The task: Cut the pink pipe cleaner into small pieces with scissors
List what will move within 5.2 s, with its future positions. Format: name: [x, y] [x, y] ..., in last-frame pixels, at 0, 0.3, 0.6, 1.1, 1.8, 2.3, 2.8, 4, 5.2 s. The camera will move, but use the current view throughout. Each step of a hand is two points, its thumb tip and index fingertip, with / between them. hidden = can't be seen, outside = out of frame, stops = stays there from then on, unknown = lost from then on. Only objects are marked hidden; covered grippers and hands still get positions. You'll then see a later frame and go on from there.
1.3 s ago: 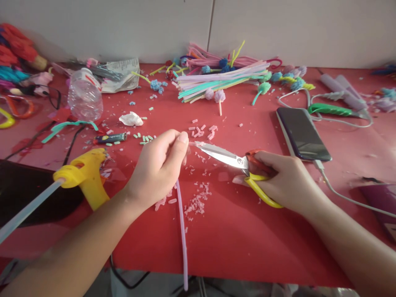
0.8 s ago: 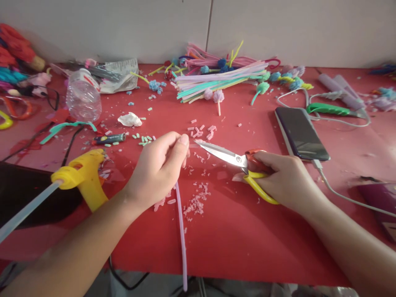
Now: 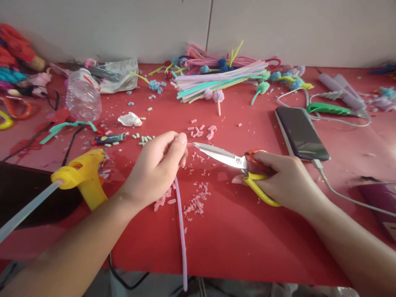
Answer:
left hand: [184, 136]/[179, 161] [186, 137]/[181, 162] [185, 135]/[180, 162] [187, 136]/[181, 162] [184, 136]/[181, 155] stops

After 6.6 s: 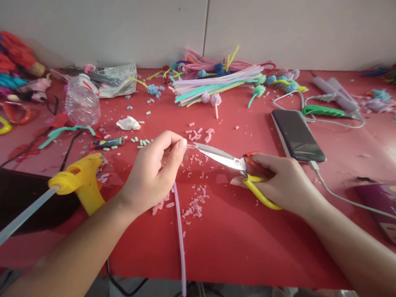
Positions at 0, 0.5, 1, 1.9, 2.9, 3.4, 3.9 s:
left hand: [185, 143]/[183, 157] [186, 144]/[185, 157] [187, 144]/[184, 155] [187, 144]/[185, 154] [187, 145]/[185, 153] [185, 148]/[185, 155] [162, 158]/[166, 157]

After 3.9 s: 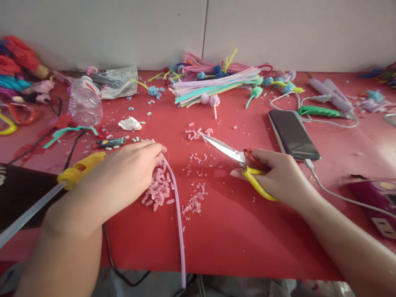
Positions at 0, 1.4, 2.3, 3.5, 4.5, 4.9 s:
scissors with yellow and red handles: [242, 158] [255, 147] [256, 149] [258, 148] [241, 162] [242, 161]
short pink pipe cleaner piece: hidden [209, 131] [222, 172] [227, 170] [194, 147] [194, 146]
left hand: [162, 157]/[166, 155] [200, 128]/[199, 136] [215, 165]/[216, 175] [222, 169]/[224, 174] [188, 145]/[189, 150] [187, 144]/[189, 149]
right hand: [227, 172]/[261, 172] [237, 161]/[273, 165] [228, 180]/[250, 172] [228, 175]/[250, 169] [229, 176]/[261, 173] [229, 175]/[265, 172]

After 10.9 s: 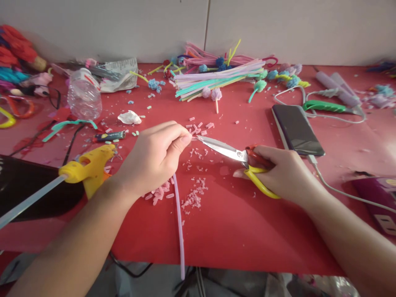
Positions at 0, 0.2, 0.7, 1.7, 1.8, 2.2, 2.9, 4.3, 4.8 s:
scissors with yellow and red handles: [244, 157] [243, 157] [244, 156] [244, 158] [244, 157] [244, 156] [244, 157] [244, 153] [248, 148]
left hand: [187, 136]/[184, 151] [189, 137]/[185, 152] [190, 137]/[184, 152] [189, 136]/[180, 153] [188, 136]/[180, 153] [188, 136]/[182, 152] [189, 135]/[182, 152] [168, 152]/[168, 163] [171, 147]/[172, 150]
right hand: [230, 172]/[266, 168] [229, 172]/[263, 168] [231, 169]/[266, 168] [230, 172]/[267, 169] [230, 173]/[267, 169] [228, 171]/[265, 168] [229, 172]/[265, 169] [230, 166]/[266, 166] [232, 164]/[270, 165]

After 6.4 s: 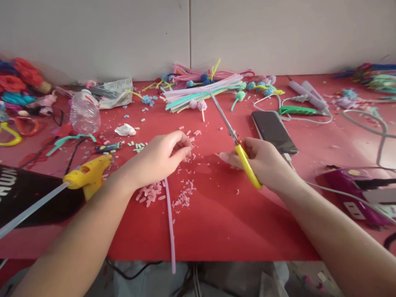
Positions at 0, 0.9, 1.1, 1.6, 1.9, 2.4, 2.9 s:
scissors with yellow and red handles: [235, 139] [226, 137] [232, 136] [233, 136] [230, 138] [225, 160] [223, 161]
short pink pipe cleaner piece: [191, 148] [209, 166] [210, 165] [210, 164] [203, 158] [178, 148] [179, 148]
left hand: [191, 149]/[189, 151] [207, 166]/[208, 166] [206, 168]/[205, 167] [209, 166]/[209, 169] [199, 158]/[199, 162] [172, 146]/[174, 152] [173, 147]/[174, 152]
right hand: [213, 158]/[235, 157] [206, 167]/[225, 159] [208, 164]/[228, 158] [208, 164]/[228, 159] [209, 165]/[233, 160] [214, 178]/[244, 170] [214, 177]/[244, 171]

